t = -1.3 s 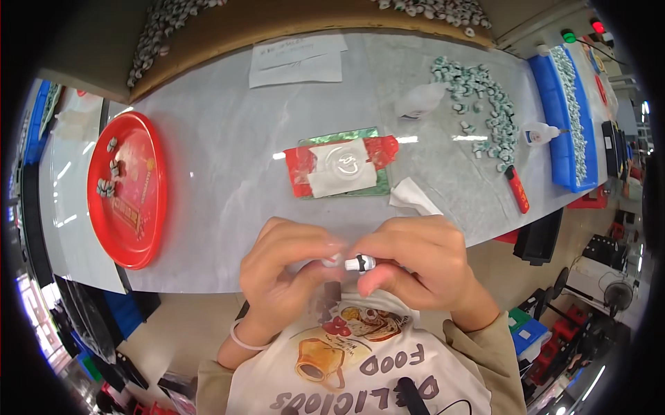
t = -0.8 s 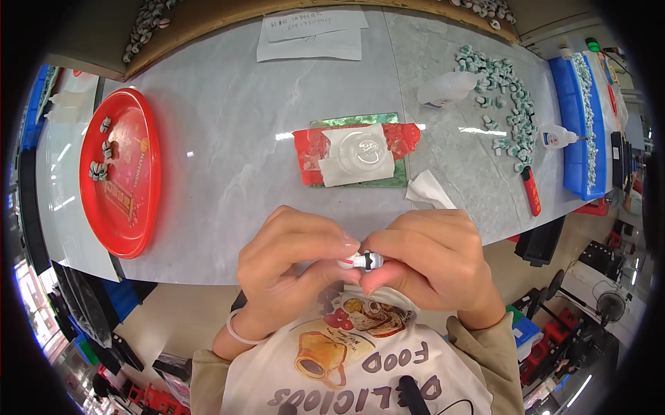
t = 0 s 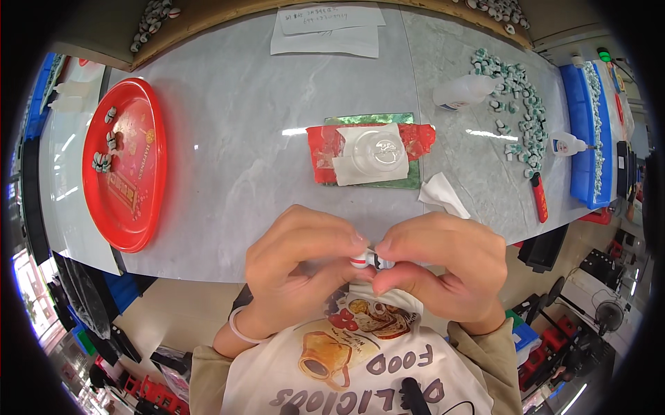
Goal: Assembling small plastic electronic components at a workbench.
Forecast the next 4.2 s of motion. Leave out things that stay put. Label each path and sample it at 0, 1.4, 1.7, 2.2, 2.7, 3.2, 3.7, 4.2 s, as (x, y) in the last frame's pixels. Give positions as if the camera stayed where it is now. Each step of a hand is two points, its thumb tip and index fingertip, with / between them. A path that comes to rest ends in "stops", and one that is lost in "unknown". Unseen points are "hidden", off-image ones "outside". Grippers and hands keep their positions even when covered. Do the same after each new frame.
white plastic cap with red stripe: (359, 260) (357, 255) (357, 255) (360, 257) (361, 255) (375, 251) (389, 262) hidden
left hand: (376, 273)/(354, 245) (364, 261)/(349, 240) (360, 256)/(348, 241) (355, 252)/(348, 245) (349, 243)/(353, 238) (364, 248)/(366, 236) (380, 276)/(387, 236) (118, 151)/(120, 138)
right hand: (369, 289)/(388, 249) (372, 260)/(384, 242) (371, 261)/(377, 241) (369, 261)/(378, 243) (368, 261)/(381, 241) (382, 252)/(395, 237) (376, 288)/(413, 246) (373, 308)/(390, 257)

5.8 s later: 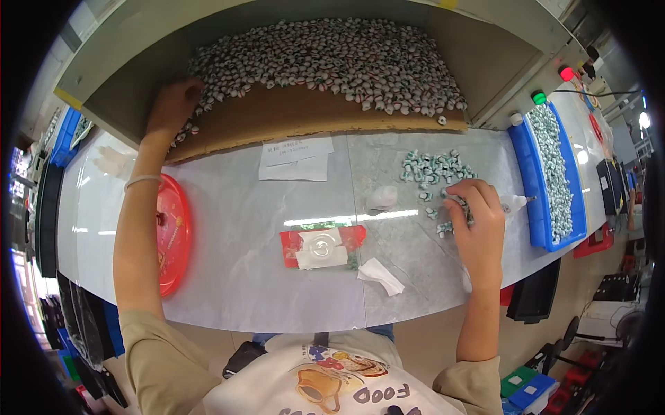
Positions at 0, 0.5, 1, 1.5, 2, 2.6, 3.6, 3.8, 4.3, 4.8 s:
white plastic cap with red stripe: hidden (280, 297) (290, 304) (303, 314) (311, 315) (310, 311) (293, 307) (296, 307) (308, 314) (313, 314)
white plastic peg with black collar: hidden (446, 192) (416, 241) (337, 239) (332, 241) (331, 243) (315, 312) (310, 309) (309, 312) (317, 313)
left hand: (192, 94)/(197, 85) (281, 305)/(284, 288) (286, 315)/(295, 293) (301, 335)/(310, 306) (312, 336)/(318, 304) (311, 333)/(315, 303) (293, 331)/(290, 296) (297, 337)/(293, 298) (313, 324)/(301, 304) (315, 321)/(304, 307)
right hand: (457, 200)/(459, 195) (454, 198)/(457, 191) (424, 246)/(413, 227) (353, 246)/(341, 233) (348, 244)/(335, 235) (347, 245)/(335, 239) (316, 322)/(317, 313) (315, 318)/(312, 308) (317, 320)/(313, 312) (322, 319)/(324, 313)

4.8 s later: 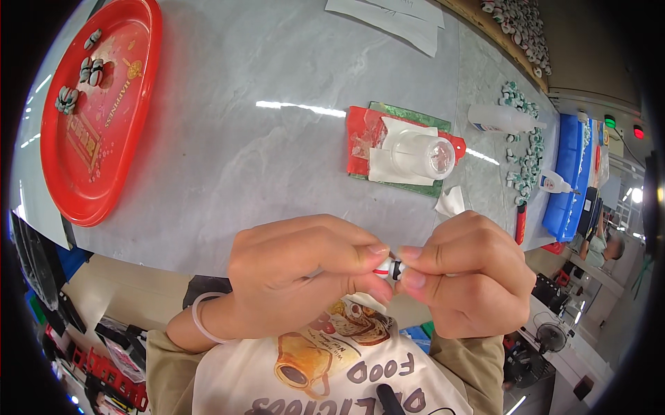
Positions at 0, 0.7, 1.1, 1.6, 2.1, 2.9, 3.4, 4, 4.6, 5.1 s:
white plastic cap with red stripe: (383, 268) (381, 267) (383, 264) (383, 261) (386, 259) (363, 262) (343, 249) (318, 232) (284, 213) (288, 212)
left hand: (375, 275)/(376, 259) (375, 269)/(374, 259) (375, 267)/(370, 257) (376, 267)/(367, 259) (390, 276)/(380, 251) (377, 273)/(371, 248) (371, 268)/(349, 253) (329, 244)/(304, 238) (286, 199)/(291, 218) (271, 236)/(286, 197)
right hand: (400, 278)/(419, 275) (397, 263)/(412, 275) (398, 279)/(415, 268) (398, 268)/(410, 264) (405, 264)/(413, 262) (386, 267)/(388, 257) (378, 274)/(373, 274) (353, 265)/(354, 255) (324, 260)/(354, 250) (388, 288)/(422, 267)

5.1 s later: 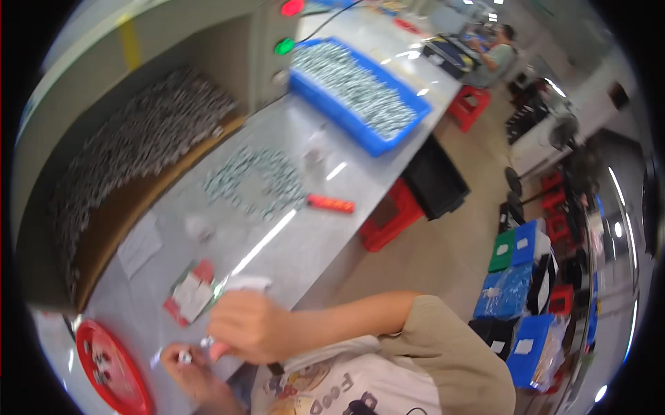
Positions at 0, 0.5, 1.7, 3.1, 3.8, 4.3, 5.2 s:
white plastic cap with red stripe: (185, 357) (211, 349) (222, 350) (221, 350) (223, 349) (222, 345) (227, 338)
white plastic peg with black collar: (208, 342) (227, 344) (221, 345) (223, 345) (225, 343) (224, 340) (232, 332)
left hand: (178, 368)/(187, 352) (218, 355)/(205, 340) (235, 352)/(212, 342) (228, 349)/(213, 342) (233, 351)/(212, 342) (233, 348)/(215, 340) (237, 343)/(222, 333)
right hand: (218, 356)/(220, 337) (231, 364)/(228, 329) (231, 340)/(216, 333) (229, 345)/(218, 334) (231, 347)/(221, 332) (226, 338)/(219, 330) (231, 342)/(218, 324)

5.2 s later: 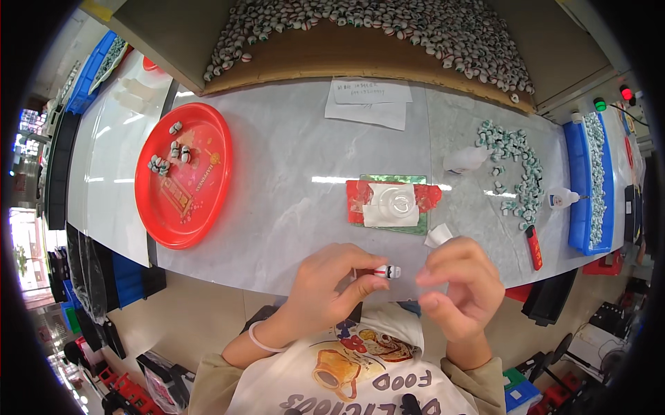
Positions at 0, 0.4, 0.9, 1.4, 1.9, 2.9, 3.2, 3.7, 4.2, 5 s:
white plastic cap with red stripe: (381, 272) (379, 271) (381, 274) (380, 274) (379, 275) (381, 283) (384, 284) (384, 285) (381, 300) (367, 300)
white plastic peg with black collar: (394, 272) (392, 271) (395, 274) (394, 275) (392, 275) (389, 281) (395, 282) (395, 283) (391, 299) (379, 303)
right hand: (412, 298)/(425, 274) outside/(438, 413) outside outside (395, 315)/(400, 295) (389, 283)/(391, 278) (392, 291)/(391, 286) (392, 292)/(393, 288) (391, 307)/(393, 307) (374, 314)/(393, 309)

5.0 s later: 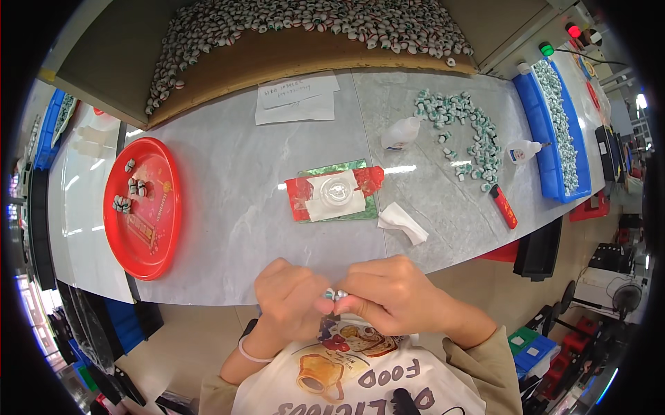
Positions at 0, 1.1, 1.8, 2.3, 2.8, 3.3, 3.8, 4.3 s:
white plastic cap with red stripe: (329, 295) (323, 282) (304, 271) (309, 257) stops
white plastic peg with black collar: (341, 295) (332, 286) (377, 263) (409, 243) (404, 235) (402, 237) stops
folded white tissue: (402, 223) (402, 223) (402, 223) (402, 223) (418, 189) (417, 195) stops
left hand: (345, 297)/(324, 287) (330, 282)/(327, 283) (293, 272)/(313, 271) (313, 264)/(306, 246) stops
right hand: (338, 307)/(358, 298) (344, 295)/(345, 276) (373, 272)/(383, 252) (403, 252)/(414, 234) (400, 242)/(413, 229) (398, 244)/(411, 228) stops

